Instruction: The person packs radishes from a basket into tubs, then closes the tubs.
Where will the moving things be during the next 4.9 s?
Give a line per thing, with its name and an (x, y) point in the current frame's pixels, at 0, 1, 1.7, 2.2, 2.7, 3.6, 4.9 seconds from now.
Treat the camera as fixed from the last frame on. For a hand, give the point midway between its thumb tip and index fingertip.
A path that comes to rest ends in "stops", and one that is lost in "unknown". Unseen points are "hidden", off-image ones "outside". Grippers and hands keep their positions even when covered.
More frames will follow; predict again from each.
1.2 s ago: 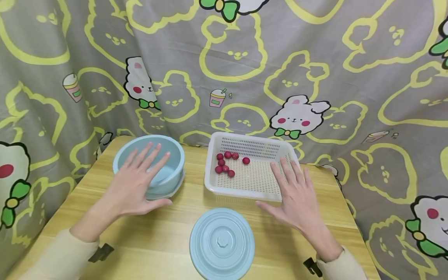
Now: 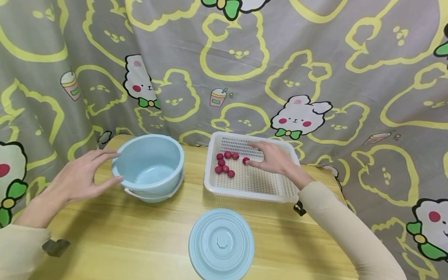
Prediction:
red radish: (246, 161) (246, 161) (246, 161) (246, 161) (245, 162) (238, 149) (195, 146)
right hand: (247, 154) (248, 149) (247, 153) (247, 157) (245, 162) (238, 149) (195, 147)

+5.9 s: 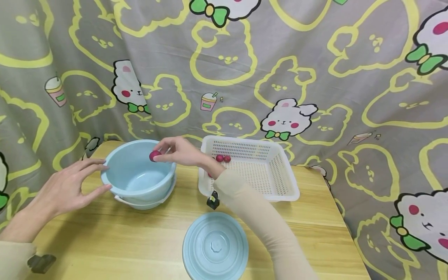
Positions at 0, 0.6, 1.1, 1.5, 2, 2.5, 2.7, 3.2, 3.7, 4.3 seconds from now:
red radish: (155, 156) (143, 164) (129, 187) stops
right hand: (153, 157) (141, 164) (140, 167) (141, 163) (154, 156) (180, 150) (190, 148) (209, 145) (220, 144) (227, 146)

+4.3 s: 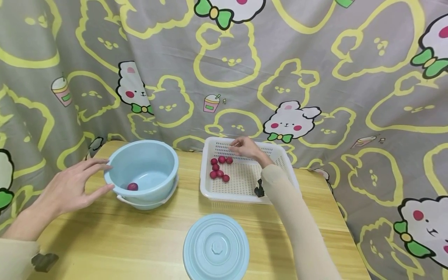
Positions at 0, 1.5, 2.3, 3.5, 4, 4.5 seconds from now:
red radish: (229, 160) (229, 160) (229, 162) (228, 154) (223, 149) (217, 146)
right hand: (230, 148) (228, 159) (228, 165) (227, 156) (222, 150) (217, 147)

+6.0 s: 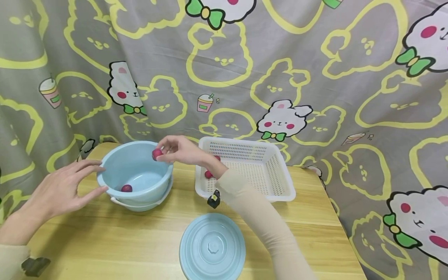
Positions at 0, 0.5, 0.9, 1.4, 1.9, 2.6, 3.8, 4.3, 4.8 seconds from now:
red radish: (157, 154) (142, 161) (138, 166) (137, 171) hidden hidden hidden hidden hidden
right hand: (156, 156) (141, 163) (137, 168) (135, 172) (137, 167) (154, 155) (205, 154) (212, 161) (217, 165)

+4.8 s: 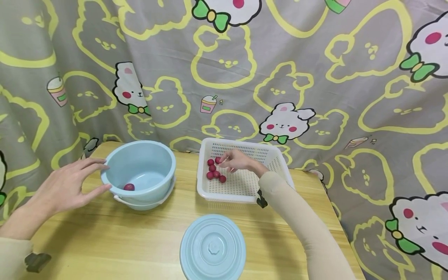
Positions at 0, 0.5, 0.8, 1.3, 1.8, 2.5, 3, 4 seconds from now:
red radish: (223, 179) (223, 179) (223, 179) (223, 179) (223, 179) (223, 179) (224, 174) (219, 159)
right hand: (220, 166) (223, 163) (225, 162) (224, 168) (223, 176) (222, 181) (223, 177) (218, 160)

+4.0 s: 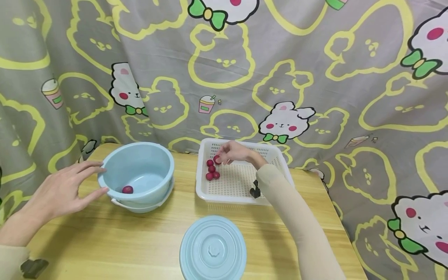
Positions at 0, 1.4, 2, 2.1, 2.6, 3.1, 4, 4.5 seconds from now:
red radish: (218, 159) (167, 158) (142, 166) (142, 166) (139, 172) hidden hidden hidden
right hand: (217, 161) (166, 159) (141, 167) (140, 167) (141, 168) (147, 163) (184, 146) (201, 143)

